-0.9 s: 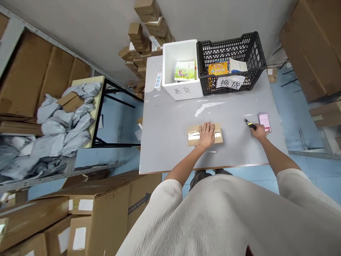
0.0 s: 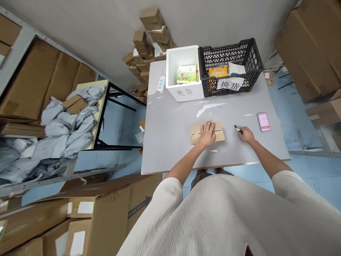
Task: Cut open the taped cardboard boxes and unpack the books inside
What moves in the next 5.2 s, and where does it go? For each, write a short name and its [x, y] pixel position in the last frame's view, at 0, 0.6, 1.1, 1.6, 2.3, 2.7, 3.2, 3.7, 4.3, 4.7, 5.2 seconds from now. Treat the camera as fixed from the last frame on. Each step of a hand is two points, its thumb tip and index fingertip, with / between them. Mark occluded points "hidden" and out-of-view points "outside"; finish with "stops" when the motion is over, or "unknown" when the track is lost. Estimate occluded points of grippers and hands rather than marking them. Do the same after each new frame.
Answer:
small brown cardboard box: [207, 133] [205, 134] [202, 132] [202, 132] [203, 136] [200, 136] [203, 136] [204, 136] [195, 136] stops
white foam wrapping sheet: hidden hidden [186, 144] [186, 144] [186, 144] [186, 144] [186, 144] [186, 144] [186, 144] [178, 143] [190, 139]
left hand: [213, 132]/[214, 124] [197, 136]/[190, 126] [192, 141]/[189, 131] [190, 137]/[189, 137] [194, 150]/[198, 140] [190, 148]/[187, 131] [192, 149]/[192, 124] [191, 149]/[190, 125] [185, 150]/[182, 127] stops
right hand: [238, 132]/[239, 130] [219, 133]/[216, 123] [216, 120]/[217, 123] [215, 125]/[215, 123] [207, 132]/[213, 122] [209, 132]/[214, 122] [217, 130]/[219, 119] [223, 133]/[221, 128] [203, 134]/[199, 129] [192, 143]/[192, 141] [195, 143]/[190, 136]

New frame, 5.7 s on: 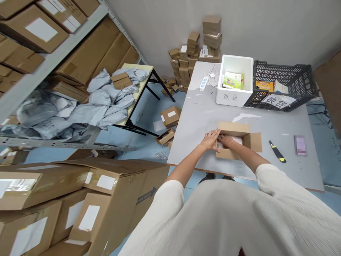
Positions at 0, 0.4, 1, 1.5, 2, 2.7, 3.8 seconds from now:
small brown cardboard box: [233, 141] [233, 141] [233, 141] [225, 137] [222, 131] [225, 129] [224, 105]
white foam wrapping sheet: [234, 142] [234, 142] [232, 141] [265, 116] [247, 153] [241, 152] [241, 152]
pink illustrated book: hidden hidden hidden [262, 119] [246, 155] [242, 154] [242, 154]
left hand: [221, 152]/[221, 129] [221, 153]/[221, 129] [220, 152]/[218, 140] [215, 148]/[210, 140] [211, 144]/[208, 133] [212, 137]/[210, 126] [212, 130]/[213, 120]
right hand: [225, 147]/[218, 141] [223, 145]/[218, 141] [236, 138]/[232, 138] [272, 109]/[274, 110] [249, 144]/[250, 144] [244, 135]/[243, 128] [237, 119]/[235, 114]

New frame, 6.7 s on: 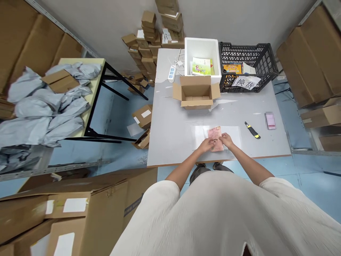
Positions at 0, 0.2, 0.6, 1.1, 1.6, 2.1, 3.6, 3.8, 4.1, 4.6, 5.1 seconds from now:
white foam wrapping sheet: [217, 138] [217, 138] [217, 138] [220, 138] [216, 134] [206, 124] [199, 90] [200, 89] [198, 93] [192, 90] [195, 91]
pink illustrated book: [216, 139] [214, 134] [212, 134] [200, 139] stops
left hand: [214, 145]/[215, 141] [216, 139]/[213, 133] [209, 136]/[210, 133] [196, 140]/[196, 137] [194, 141]/[193, 138] [209, 124]/[208, 123] [189, 100]/[193, 95] [192, 102]/[195, 97] [192, 105]/[196, 99] [189, 107]/[192, 101] [193, 124]/[197, 120]
right hand: [219, 138]/[221, 136] [214, 133]/[216, 133] [211, 133]/[211, 133] [218, 136]/[221, 133] [225, 128]/[225, 127] [215, 123]/[216, 121] [206, 98]/[203, 96] [208, 97]/[206, 92] [200, 99]/[198, 97] [201, 97]/[200, 92] [209, 121]/[204, 120]

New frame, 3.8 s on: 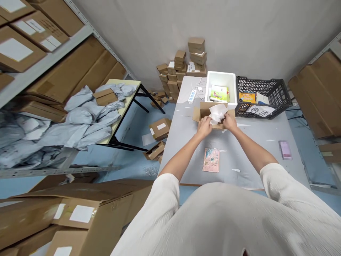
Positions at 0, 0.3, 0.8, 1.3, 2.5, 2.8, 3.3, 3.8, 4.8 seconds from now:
white foam wrapping sheet: [217, 113] [215, 117] [210, 113] stops
pink illustrated book: [212, 160] [212, 160] [212, 160] [212, 160] [216, 157] [221, 148] [230, 138] [226, 145] [224, 145]
left hand: [209, 125]/[213, 120] [209, 127]/[213, 122] [206, 129]/[210, 123] [208, 144]/[212, 141] [210, 158]/[207, 153] [214, 149]/[211, 144] [230, 141]/[228, 139] [226, 139]/[223, 141] [217, 144]/[217, 142]
right hand: [224, 120]/[222, 115] [216, 122]/[214, 120] [218, 120]/[217, 115] [224, 144]/[219, 142] [221, 158]/[222, 155] [225, 150]/[225, 149] [230, 143]/[228, 140] [227, 146]/[223, 142] [231, 148]/[233, 147]

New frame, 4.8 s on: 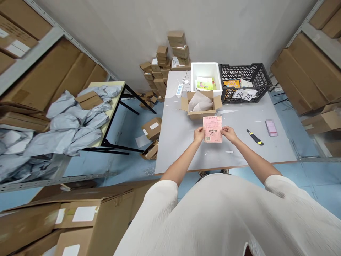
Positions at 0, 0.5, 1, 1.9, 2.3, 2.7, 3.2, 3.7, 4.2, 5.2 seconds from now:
pink illustrated book: [213, 129] [214, 129] [211, 130] [212, 119] [211, 110] [213, 103] [232, 90] [232, 82] stops
left hand: [207, 130]/[207, 128] [215, 128]/[213, 127] [208, 127]/[207, 129] [207, 123]/[206, 121] [207, 121]/[205, 119] [208, 111]/[207, 110] [228, 98]/[224, 97] [224, 101]/[222, 98] [214, 106]/[213, 104] [186, 118]/[186, 112]
right hand: [220, 131]/[222, 130] [215, 130]/[217, 130] [218, 133]/[216, 130] [217, 126]/[218, 125] [217, 119]/[218, 117] [219, 110]/[220, 109] [238, 95]/[239, 95] [237, 100]/[237, 100] [223, 107]/[223, 106] [214, 114]/[217, 112]

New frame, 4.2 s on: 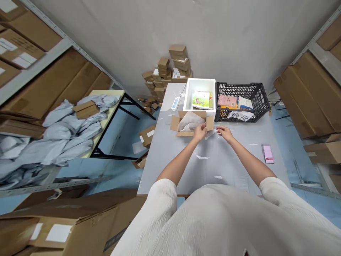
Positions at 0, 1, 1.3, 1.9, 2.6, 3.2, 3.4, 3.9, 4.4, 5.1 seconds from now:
small brown cardboard box: [192, 124] [197, 127] [193, 128] [178, 134] [141, 139] [136, 161] stops
white foam wrapping sheet: [191, 122] [188, 127] [183, 130] [165, 141] [112, 154] hidden hidden hidden hidden hidden
left hand: [207, 128]/[207, 126] [177, 139]/[178, 132] [171, 143]/[171, 137] [154, 160]/[153, 152] [102, 178]/[105, 170] [116, 182]/[117, 175] [121, 188]/[121, 181] [105, 226]/[103, 216] outside outside
right hand: [217, 130]/[216, 128] [207, 136]/[210, 134] [203, 139]/[206, 136] [189, 145]/[191, 141] [135, 145]/[141, 138] [140, 160]/[141, 159] [141, 167]/[142, 166] [119, 197]/[121, 194] outside outside

